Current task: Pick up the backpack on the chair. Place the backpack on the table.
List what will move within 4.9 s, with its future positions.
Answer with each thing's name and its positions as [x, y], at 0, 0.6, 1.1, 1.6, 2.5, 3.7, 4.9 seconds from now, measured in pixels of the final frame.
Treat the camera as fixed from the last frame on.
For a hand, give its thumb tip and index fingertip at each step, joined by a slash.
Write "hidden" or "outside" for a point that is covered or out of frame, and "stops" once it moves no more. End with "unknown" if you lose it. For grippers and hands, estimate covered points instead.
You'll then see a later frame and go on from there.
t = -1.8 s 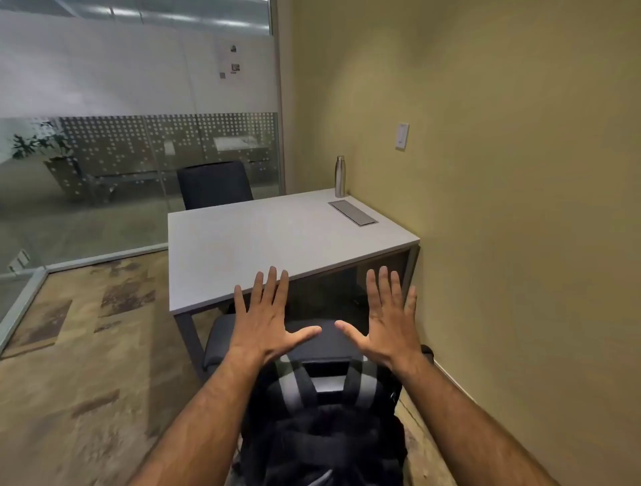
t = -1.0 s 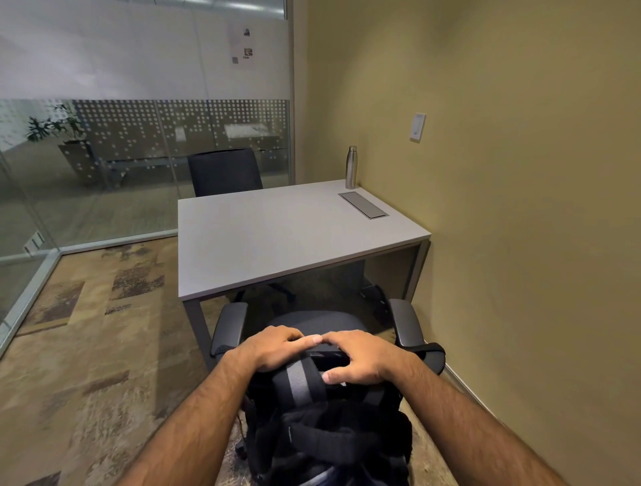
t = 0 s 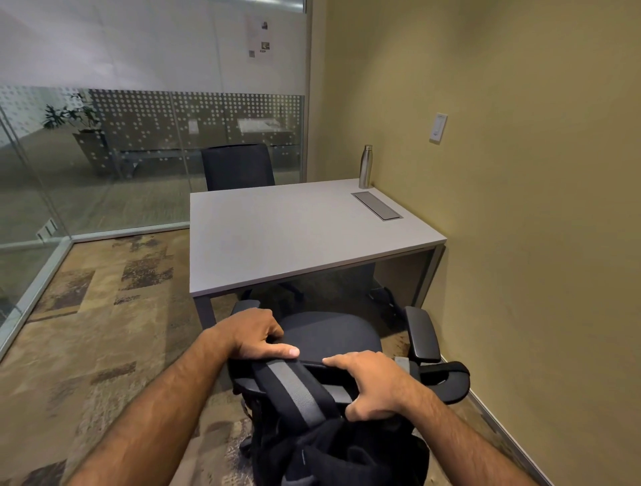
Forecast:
black backpack with gray stripes: [339, 451] [333, 462] [350, 476] [381, 484] outside outside [605, 350]
left hand: [299, 352]/[257, 346] [270, 374]/[223, 367] [288, 398]/[244, 392] [339, 419]/[290, 411] outside/[426, 449] outside [594, 259]/[584, 263]
right hand: [345, 410]/[323, 353] [336, 411]/[319, 356] [367, 361]/[418, 343] [403, 375]/[433, 363] [493, 393]/[524, 396] outside [639, 366]/outside

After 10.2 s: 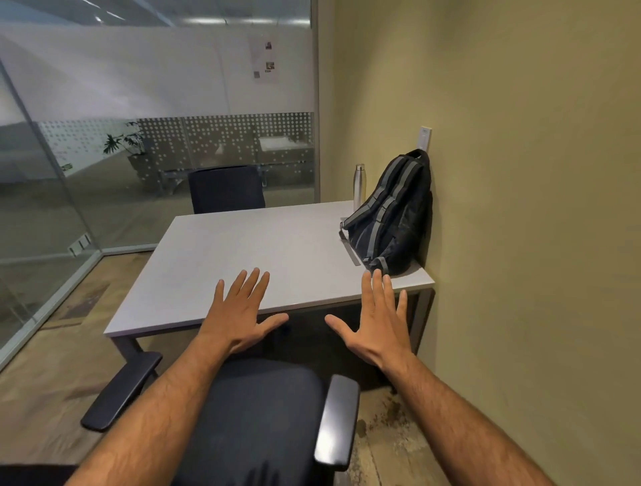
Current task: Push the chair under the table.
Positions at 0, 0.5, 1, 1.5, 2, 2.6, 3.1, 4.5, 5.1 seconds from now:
black office chair with armrests: [250, 431] [250, 431] [250, 431] [232, 458] [237, 454] [252, 428] [254, 402] [253, 385] [249, 380]
left hand: [285, 313]/[267, 270] [187, 362]/[176, 310] [107, 433]/[126, 372] outside/[89, 476] outside/[100, 479] [174, 454]/[170, 431] [214, 389]/[201, 378] [210, 350]/[201, 348] [218, 344]/[212, 319]
right hand: [330, 313]/[369, 269] [223, 362]/[279, 303] [74, 452]/[181, 366] outside outside [176, 450]/[233, 407] [215, 387]/[254, 365] [214, 349]/[250, 346] [223, 336]/[255, 307]

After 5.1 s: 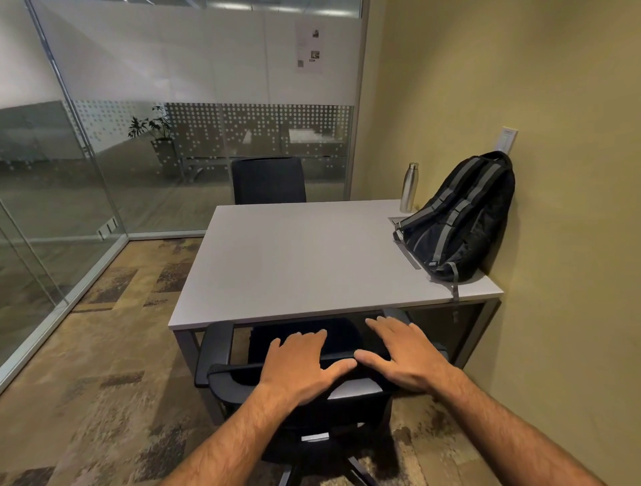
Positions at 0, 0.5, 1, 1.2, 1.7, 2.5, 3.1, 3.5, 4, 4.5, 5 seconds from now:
black office chair with armrests: [316, 386] [316, 386] [316, 386] [316, 386] [313, 376] [315, 385] [314, 385] [314, 368] stops
left hand: [356, 357]/[326, 326] [404, 300]/[377, 259] [402, 312]/[380, 285] [395, 319]/[370, 302] [399, 318]/[394, 325] [392, 331]/[392, 333] [388, 337]/[388, 342] [370, 319]/[357, 323] [322, 294]/[298, 274] [247, 305]/[222, 284] [222, 332]/[196, 320]
right hand: [358, 348]/[368, 315] [400, 299]/[417, 264] [410, 303]/[422, 282] [404, 311]/[420, 295] [396, 324]/[400, 322] [395, 333]/[394, 332] [392, 341]/[392, 341] [390, 324]/[402, 323] [328, 295]/[343, 271] [240, 309]/[259, 279] [216, 331]/[239, 308]

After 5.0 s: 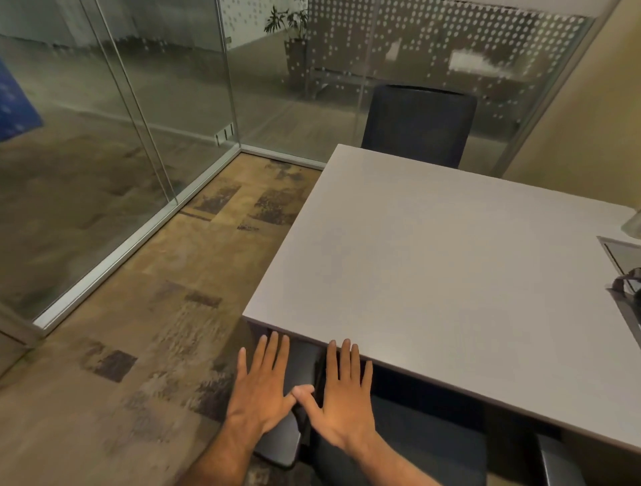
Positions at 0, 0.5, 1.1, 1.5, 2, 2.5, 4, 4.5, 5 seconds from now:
black office chair with armrests: [411, 446] [401, 439] [403, 440] [395, 433] [403, 444] [403, 444] outside [419, 466] [419, 444]
left hand: [307, 380]/[277, 335] [300, 363]/[299, 365] [296, 374]/[297, 376] [294, 381]/[295, 382] [307, 379]/[284, 354] [407, 409]/[376, 318] outside outside outside/[481, 479]
right hand: [299, 381]/[339, 341] [297, 371]/[302, 365] [297, 386]/[303, 378] [297, 391]/[303, 384] [323, 378]/[342, 361] [422, 422]/[464, 354] outside outside outside

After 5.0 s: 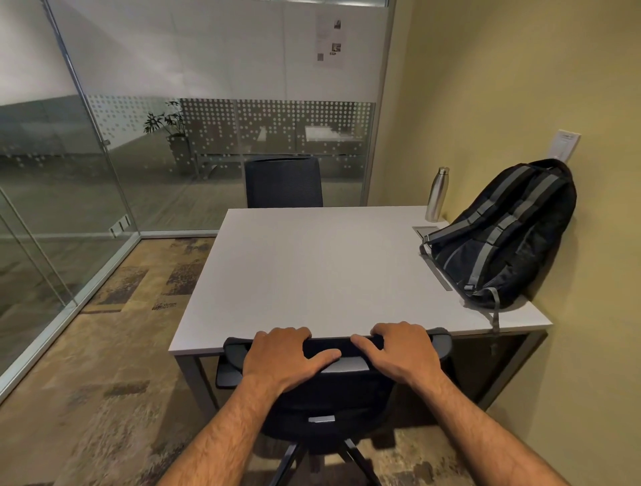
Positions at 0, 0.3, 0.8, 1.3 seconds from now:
black office chair with armrests: [329, 393] [329, 384] [329, 373] [328, 374]
left hand: [342, 349]/[311, 342] [345, 338]/[314, 333] [344, 318]/[314, 318] [345, 321]/[316, 308]
right hand: [351, 334]/[375, 341] [352, 322]/[373, 331] [352, 304]/[371, 314] [352, 307]/[366, 304]

